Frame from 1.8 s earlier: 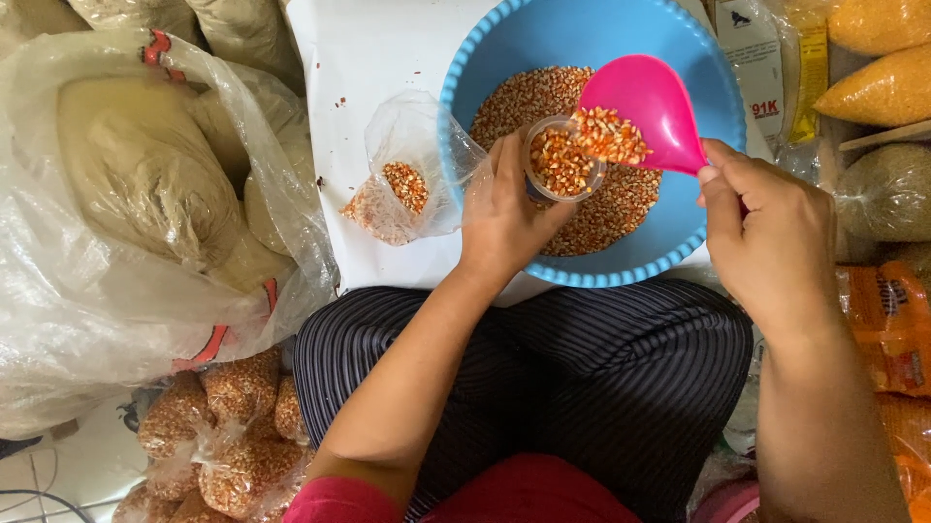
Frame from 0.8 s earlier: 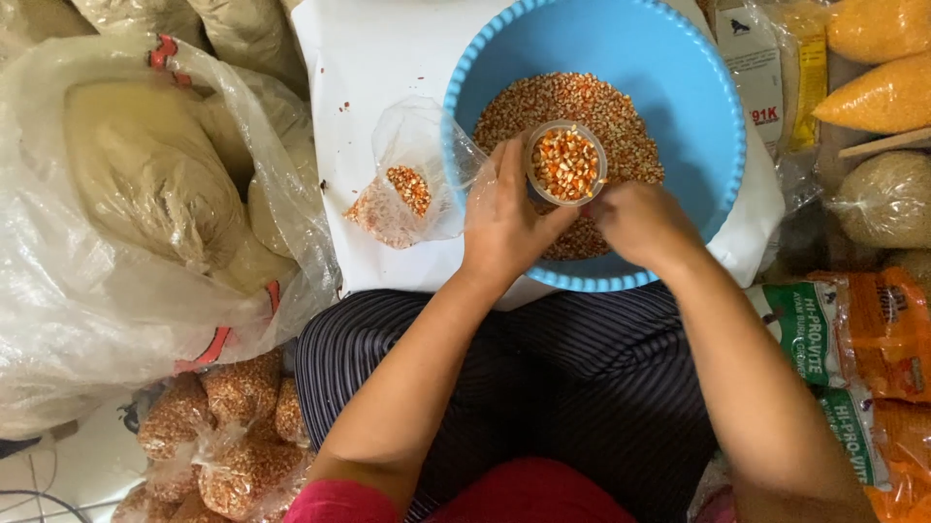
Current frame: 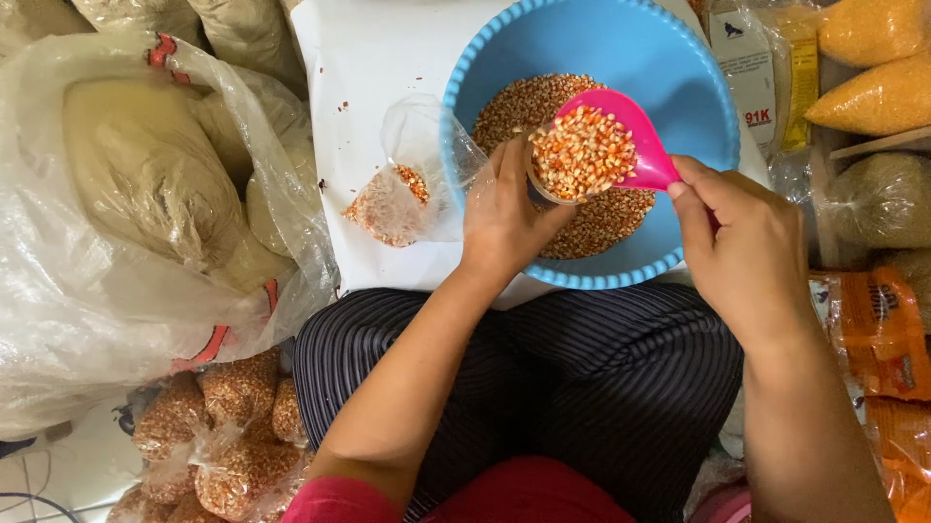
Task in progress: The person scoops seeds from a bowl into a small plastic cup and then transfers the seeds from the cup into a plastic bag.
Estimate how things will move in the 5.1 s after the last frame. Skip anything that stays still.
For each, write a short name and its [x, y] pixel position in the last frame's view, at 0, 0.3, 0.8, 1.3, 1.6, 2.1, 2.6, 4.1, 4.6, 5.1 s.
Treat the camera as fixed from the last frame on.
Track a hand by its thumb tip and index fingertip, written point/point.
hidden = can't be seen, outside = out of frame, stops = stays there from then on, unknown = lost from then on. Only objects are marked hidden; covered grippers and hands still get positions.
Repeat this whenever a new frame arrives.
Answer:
pink plastic scoop: [626, 148] [667, 136] [631, 145] [637, 148] [641, 143] [536, 142] [536, 142] [536, 142] [561, 147] [575, 154]
small clear plastic cup: [564, 169] [564, 166] [564, 166] [567, 170] [568, 170] [579, 179] [554, 138] [611, 161] [575, 138] [572, 139]
left hand: [569, 208]/[524, 137] [570, 211]/[527, 142] [579, 210]/[534, 132] [597, 209]/[548, 139] [584, 214]/[541, 147] [585, 226]/[554, 149] [444, 153]/[335, 101] [629, 217]/[591, 100] [594, 171]/[552, 92] [591, 172]/[547, 92]
right hand: [683, 191]/[680, 158] [709, 186]/[722, 143] [672, 200]/[673, 152] [668, 197]/[670, 164] [675, 195]/[681, 163] [533, 225]/[593, 134] [534, 180]/[557, 77] [607, 230]/[633, 115] [602, 184]/[612, 163] [607, 175]/[603, 170]

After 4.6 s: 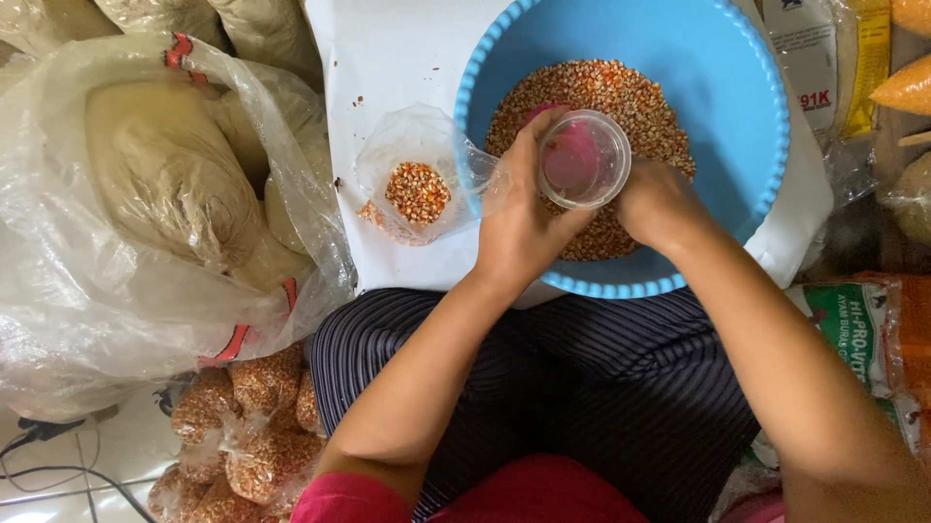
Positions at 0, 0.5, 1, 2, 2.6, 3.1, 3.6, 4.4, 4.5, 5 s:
pink plastic scoop: [573, 157] [589, 163] [679, 150] [657, 143] [644, 141] [604, 227] [666, 147] [647, 150] [653, 147] [660, 139]
left hand: [605, 194]/[557, 114] [602, 196]/[552, 113] [592, 203]/[541, 123] [590, 210]/[546, 125] [589, 208]/[541, 126] [593, 212]/[554, 128] [582, 209]/[533, 124] [597, 210]/[544, 126] [588, 210]/[541, 126] [585, 209]/[544, 127]
right hand: [618, 196]/[629, 172] [623, 186]/[619, 179] [744, 185]/[729, 162] [727, 184]/[715, 158] [706, 183]/[706, 149] [634, 233]/[632, 238] [724, 182]/[713, 164] [711, 190]/[707, 166] [722, 188]/[714, 164] [726, 184]/[720, 158]

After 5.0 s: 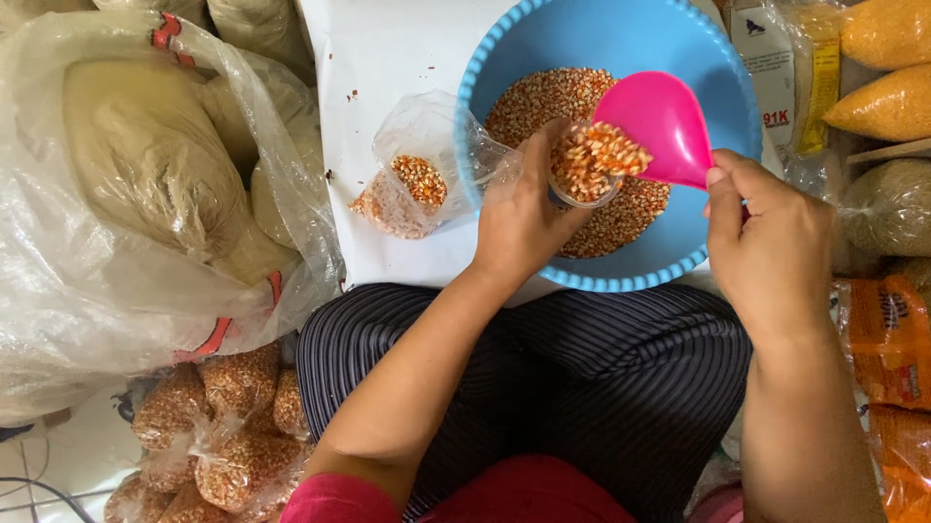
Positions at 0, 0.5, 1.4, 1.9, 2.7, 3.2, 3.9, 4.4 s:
pink plastic scoop: [665, 137] [703, 114] [703, 122] [662, 139] [661, 145] [641, 141] [645, 137] [636, 219]
left hand: [589, 203]/[555, 120] [582, 213]/[556, 121] [583, 209]/[558, 122] [591, 203]/[549, 123] [575, 210]/[536, 140] [588, 203]/[547, 143] [586, 214]/[546, 148] [598, 225]/[563, 156]
right hand: [724, 182]/[719, 158] [766, 142]/[755, 128] [762, 167]/[749, 146] [721, 181]/[716, 154] [697, 204]/[700, 153] [676, 200]/[676, 159] [684, 183]/[689, 154] [549, 229]/[610, 141]

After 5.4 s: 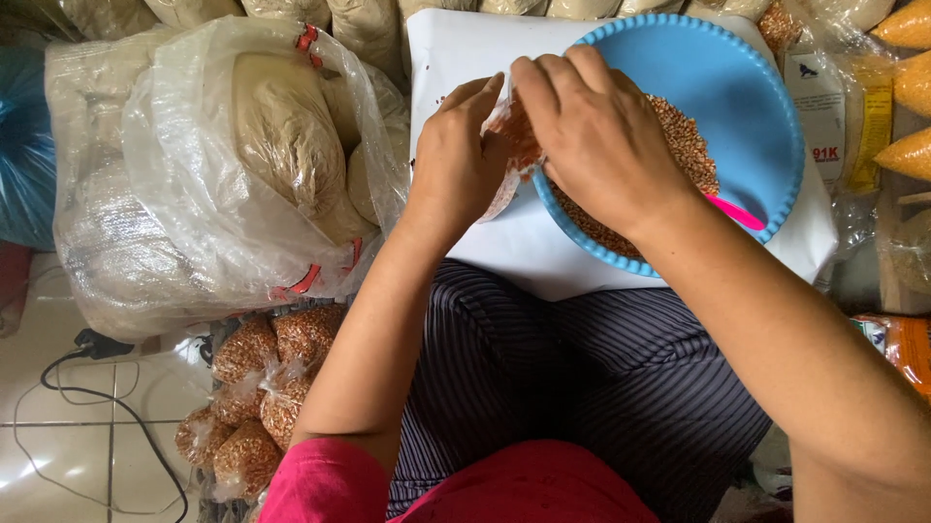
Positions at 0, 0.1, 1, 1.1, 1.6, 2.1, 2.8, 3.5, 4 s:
small clear plastic cup: [527, 131] [519, 134] [651, 128] [654, 154] [637, 160] stops
small clear plastic bag of seeds: [498, 167] [498, 170] [503, 160] [506, 160] [496, 147] stops
left hand: [488, 142]/[497, 79] [483, 145]/[496, 93] [483, 132]/[491, 74] [486, 131]/[491, 72] [472, 177]/[486, 184] [470, 229]/[474, 227] [465, 225]/[478, 227] [463, 226]/[467, 224] [461, 228]/[464, 225]
right hand: [560, 114]/[523, 66] [536, 119]/[507, 61] [621, 152]/[683, 76] [629, 176]/[678, 115] [523, 247]/[533, 213] [499, 225]/[512, 199] [486, 223]/[496, 206] [476, 223]/[479, 206] [473, 227]/[473, 216]

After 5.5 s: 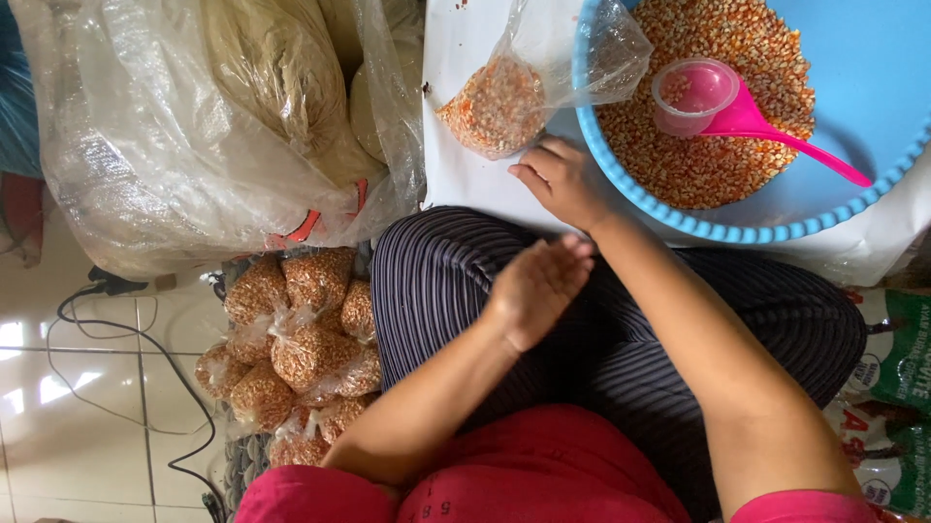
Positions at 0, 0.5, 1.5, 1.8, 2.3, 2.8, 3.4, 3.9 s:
small clear plastic bag of seeds: [506, 93] [506, 93] [506, 93] [506, 93] [510, 127] [451, 279] [460, 272] [461, 278]
left hand: [542, 242]/[573, 236] [529, 231]/[565, 230] [803, 90]/[775, 37] [719, 91]/[739, 19] [499, 143]/[431, 38] [481, 310]/[489, 250] [467, 220]/[475, 237] [459, 266]/[454, 239]
right hand: [509, 169]/[521, 168] [514, 197]/[507, 193] [891, 281]/[835, 219] [734, 193]/[803, 132] [514, 82]/[504, 80] [377, 243]/[376, 255] [485, 198]/[376, 204] [532, 235]/[527, 234]

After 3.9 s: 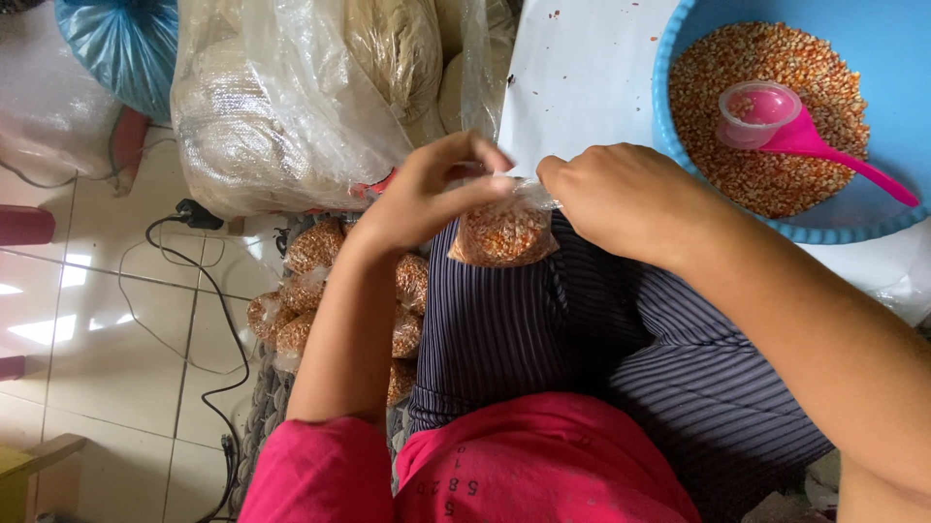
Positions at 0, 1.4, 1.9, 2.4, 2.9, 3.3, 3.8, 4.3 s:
small clear plastic bag of seeds: [503, 227] [520, 329] [502, 226] [478, 242] [492, 247] [507, 248] [498, 249] [499, 239]
left hand: [513, 196]/[508, 179] [526, 311]/[534, 284] [513, 254]/[497, 280] [491, 278]/[486, 309] [513, 306]/[519, 308] [515, 319]/[512, 307] [502, 307]/[494, 305] [504, 293]/[484, 256]
right hand: [578, 189]/[573, 190] [542, 192]/[545, 195] [511, 243]/[526, 279] [501, 298]/[498, 320] [527, 290]/[521, 308] [508, 307]/[520, 325] [495, 307]/[512, 329] [519, 288]/[517, 295]

